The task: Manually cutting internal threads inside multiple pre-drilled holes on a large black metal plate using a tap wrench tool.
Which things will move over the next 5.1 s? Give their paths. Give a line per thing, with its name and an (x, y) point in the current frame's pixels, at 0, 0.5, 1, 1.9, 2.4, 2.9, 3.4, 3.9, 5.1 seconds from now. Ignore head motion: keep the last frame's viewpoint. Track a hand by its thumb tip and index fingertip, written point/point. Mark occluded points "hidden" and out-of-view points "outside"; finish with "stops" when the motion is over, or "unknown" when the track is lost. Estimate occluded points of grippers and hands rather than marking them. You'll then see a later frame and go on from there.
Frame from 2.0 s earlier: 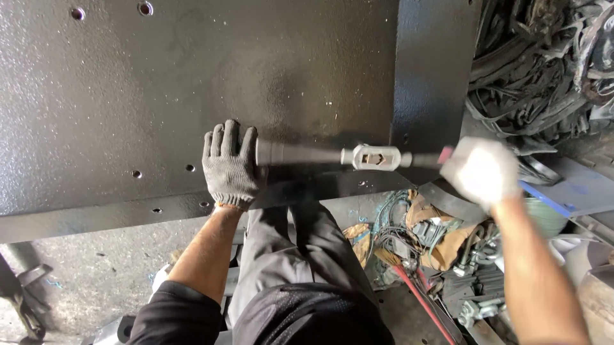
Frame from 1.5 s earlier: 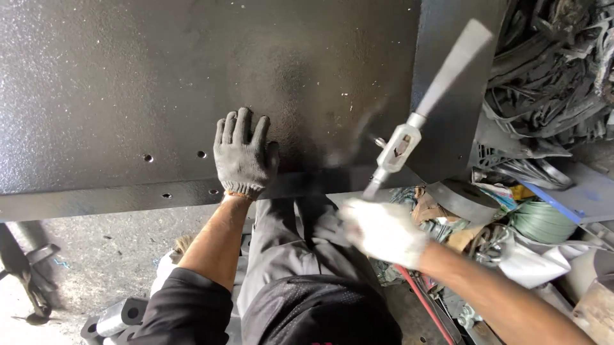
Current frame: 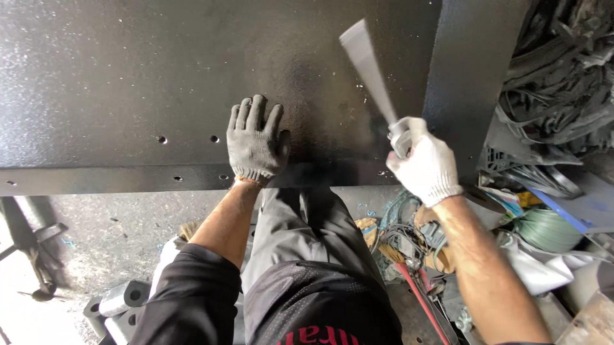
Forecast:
silver tap wrench with tap: (402, 140) (405, 144) (407, 134) (417, 140) (408, 123) (404, 150) (481, 139) (486, 146) (470, 138)
left hand: (284, 132)/(277, 105) (284, 134)/(275, 106) (286, 133)/(278, 102) (286, 130)/(277, 103) (385, 97)/(405, 85) (393, 187)/(385, 178) (380, 185)/(377, 164) (369, 86)/(354, 52) (373, 84)/(357, 51)
right hand: (385, 148)/(405, 130) (416, 152)/(401, 149) (420, 143)/(379, 173) (399, 161)/(403, 155) (404, 164)/(401, 160) (388, 146)/(390, 142) (465, 146)/(467, 122) (464, 158)/(464, 141) (453, 125)/(451, 131)

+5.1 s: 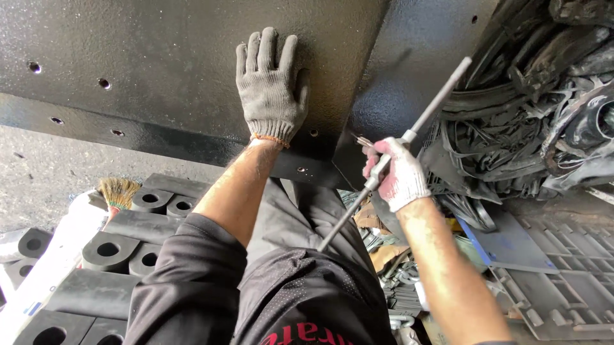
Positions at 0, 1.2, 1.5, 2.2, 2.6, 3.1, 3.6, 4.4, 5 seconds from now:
silver tap wrench with tap: (390, 161) (383, 161) (392, 146) (394, 162) (389, 159) (386, 167) (382, 150) (377, 154) (388, 166)
left hand: (304, 77)/(291, 36) (289, 180)/(305, 179) (335, 200)/(334, 189) (347, 191)/(342, 179) (350, 208)/(341, 188) (326, 171)/(328, 160) (276, 114)/(296, 118) (256, 80)/(240, 48) (251, 86)/(236, 53)
right hand: (378, 144)/(376, 149) (374, 169)/(381, 163) (370, 154)/(371, 154) (373, 168)/(380, 152) (373, 144)/(372, 147) (431, 154)/(462, 151) (411, 165)/(437, 154) (444, 125)/(450, 130) (421, 69)/(429, 76)

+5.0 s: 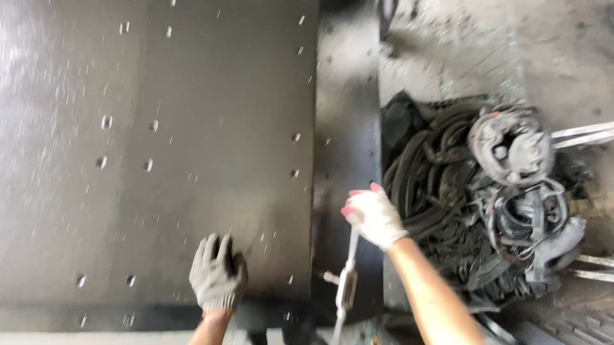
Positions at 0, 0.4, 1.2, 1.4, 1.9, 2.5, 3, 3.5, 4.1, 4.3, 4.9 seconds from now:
right hand: (341, 218)/(349, 221) (306, 316)/(288, 325) (293, 275)/(279, 280) (323, 216)/(330, 221) (301, 298)/(295, 323) (367, 315)/(379, 319) (346, 337)/(332, 326) (337, 322)/(322, 306) (358, 326)/(352, 321) (369, 276)/(365, 273) (343, 278)/(339, 284)

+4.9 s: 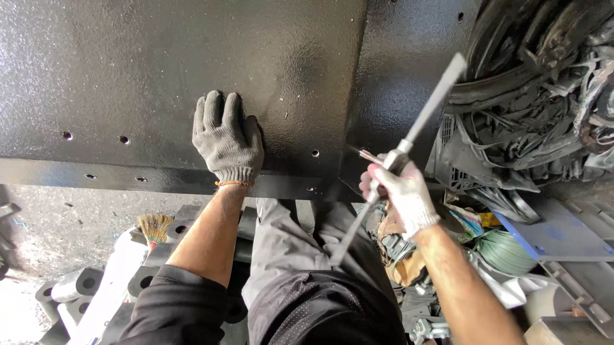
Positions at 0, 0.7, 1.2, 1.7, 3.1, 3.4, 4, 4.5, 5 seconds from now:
silver tap wrench with tap: (390, 169) (391, 169) (393, 165) (392, 170) (438, 192) (437, 194) (433, 194) (434, 197) (428, 179)
left hand: (249, 120)/(232, 96) (246, 122)/(231, 99) (250, 119)/(234, 95) (249, 120)/(234, 97) (244, 126)/(238, 109) (241, 121)/(236, 106) (335, 139)/(323, 118) (412, 222)/(403, 215) (418, 205)/(412, 189)
right hand: (382, 163)/(374, 166) (392, 185)/(374, 175) (418, 156)/(355, 189) (382, 169)/(382, 165) (429, 199)/(426, 188) (423, 202)/(422, 188) (422, 178)/(424, 184) (449, 179)/(468, 179) (412, 186)/(410, 182)

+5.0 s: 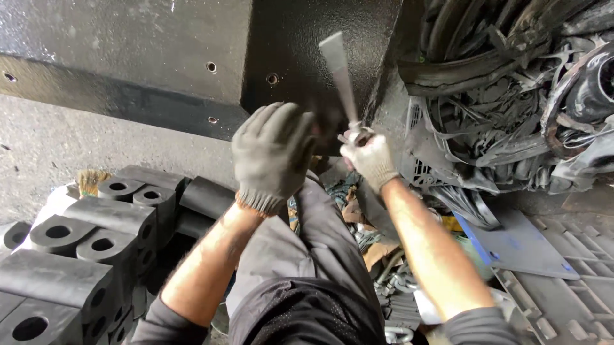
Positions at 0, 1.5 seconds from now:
silver tap wrench with tap: (361, 140) (369, 161)
left hand: (316, 141)/(310, 120) (228, 65)/(200, 21)
right hand: (342, 145)/(342, 142) (391, 153)/(382, 164)

